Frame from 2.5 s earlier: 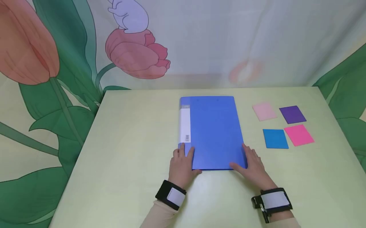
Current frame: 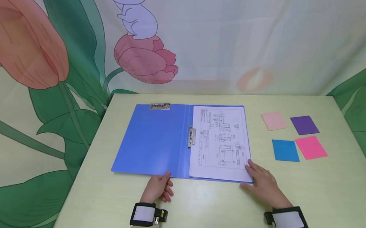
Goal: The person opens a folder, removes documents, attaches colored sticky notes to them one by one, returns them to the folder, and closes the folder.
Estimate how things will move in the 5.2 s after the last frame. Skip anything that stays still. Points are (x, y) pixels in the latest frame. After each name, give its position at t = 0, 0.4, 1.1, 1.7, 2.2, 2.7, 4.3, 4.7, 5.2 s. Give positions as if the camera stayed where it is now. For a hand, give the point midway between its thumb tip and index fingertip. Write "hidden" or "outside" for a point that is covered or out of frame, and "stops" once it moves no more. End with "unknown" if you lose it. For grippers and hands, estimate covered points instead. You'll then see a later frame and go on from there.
stack of technical drawings: (220, 143) (220, 143) (220, 143) (220, 143) (220, 143) (220, 144) (250, 146) (260, 149) (268, 152)
left hand: (169, 172) (177, 148) (182, 136) (182, 128) unknown
right hand: (232, 167) (232, 167) (233, 167) (233, 166) (234, 166) (234, 165) (258, 161) (265, 166) (271, 170)

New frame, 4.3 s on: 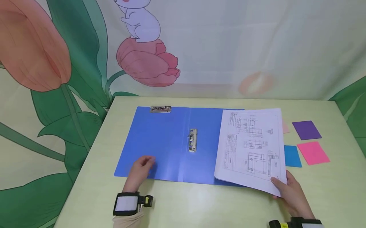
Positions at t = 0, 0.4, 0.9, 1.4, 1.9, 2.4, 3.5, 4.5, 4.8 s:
blue folder: (184, 144) (184, 144) (184, 144) (172, 140) (158, 132) (153, 130) stops
stack of technical drawings: (251, 149) (261, 152) (269, 156) (271, 155) (266, 158) (241, 157) (233, 158) stops
blue sticky note pad: (292, 156) (292, 156) (292, 156) (292, 156) (292, 156) (292, 156) (288, 155) (265, 156) (226, 180)
left hand: (161, 152) (186, 132) (186, 134) (175, 149) (158, 140) (165, 143) (199, 177) (202, 169) (214, 161)
right hand: (260, 165) (266, 170) (273, 174) (272, 175) (269, 176) (252, 173) (270, 155) (257, 156) (226, 179)

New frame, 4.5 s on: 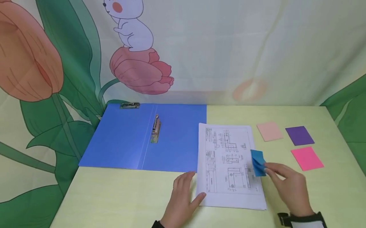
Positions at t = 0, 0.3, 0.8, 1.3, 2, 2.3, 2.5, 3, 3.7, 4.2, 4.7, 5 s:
blue sticky note pad: (258, 163) (219, 188) (221, 195) (215, 193) (164, 176) stops
single blue sticky note: hidden hidden (225, 203) (245, 182) (269, 179) (243, 181) (211, 187) (224, 146) (219, 144) (219, 144) (217, 142) (214, 147)
left hand: (197, 176) (208, 168) (209, 172) (201, 169) (157, 162) (186, 167) (204, 170) (209, 142) (207, 145) stops
right hand: (251, 162) (221, 186) (228, 179) (251, 166) (270, 167) (242, 169) (213, 179) (224, 134) (220, 132) (220, 133) (215, 137) (230, 141)

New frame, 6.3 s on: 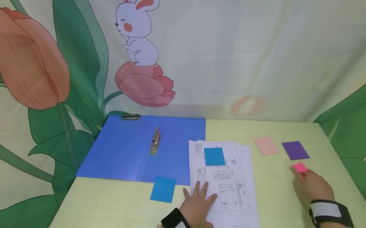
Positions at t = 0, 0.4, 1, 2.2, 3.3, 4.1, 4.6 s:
hot pink sticky note pad: hidden (239, 198) (216, 195) (194, 195) (159, 190) stops
single hot pink sticky note: hidden hidden (228, 210) (252, 192) (220, 190) (235, 195) (233, 196)
left hand: (208, 200) (222, 185) (209, 180) (185, 176) (208, 182) (210, 189) (212, 192)

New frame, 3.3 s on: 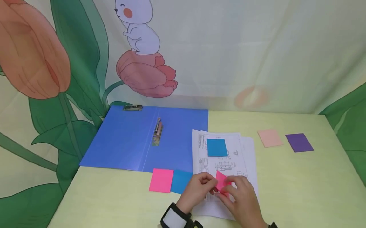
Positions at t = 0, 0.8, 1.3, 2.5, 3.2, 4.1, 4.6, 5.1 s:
single technical drawing sheet: (220, 168) (220, 168) (220, 168) (220, 168) hidden (194, 147) (177, 140) (178, 139)
single hot pink sticky note: (222, 182) (235, 184) (232, 185) (234, 189) (190, 150) stops
left hand: (210, 174) (212, 181) (214, 183) (215, 185) unknown
right hand: (212, 180) (224, 169) (223, 169) (231, 166) (239, 176) (223, 201) (223, 205) (209, 200)

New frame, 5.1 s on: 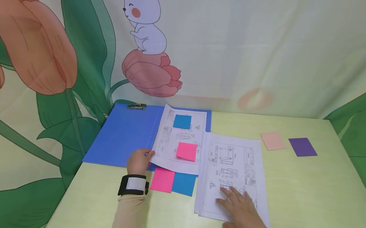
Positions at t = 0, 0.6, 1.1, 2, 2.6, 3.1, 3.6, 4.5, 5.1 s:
stack of technical drawings: (233, 177) (244, 176) (247, 175) (245, 172) (243, 171) (244, 174) (246, 176) (240, 173) (240, 173)
blue sticky note pad: (184, 184) (184, 184) (184, 184) (184, 184) (184, 184) (184, 184) (184, 184) (185, 190) (183, 193)
pale pink sticky note pad: (273, 141) (273, 141) (273, 141) (273, 141) (273, 141) (273, 141) (273, 141) (273, 141) (280, 157)
right hand: (210, 202) (199, 198) (204, 193) (256, 183) (252, 175) (249, 173) (256, 185) unknown

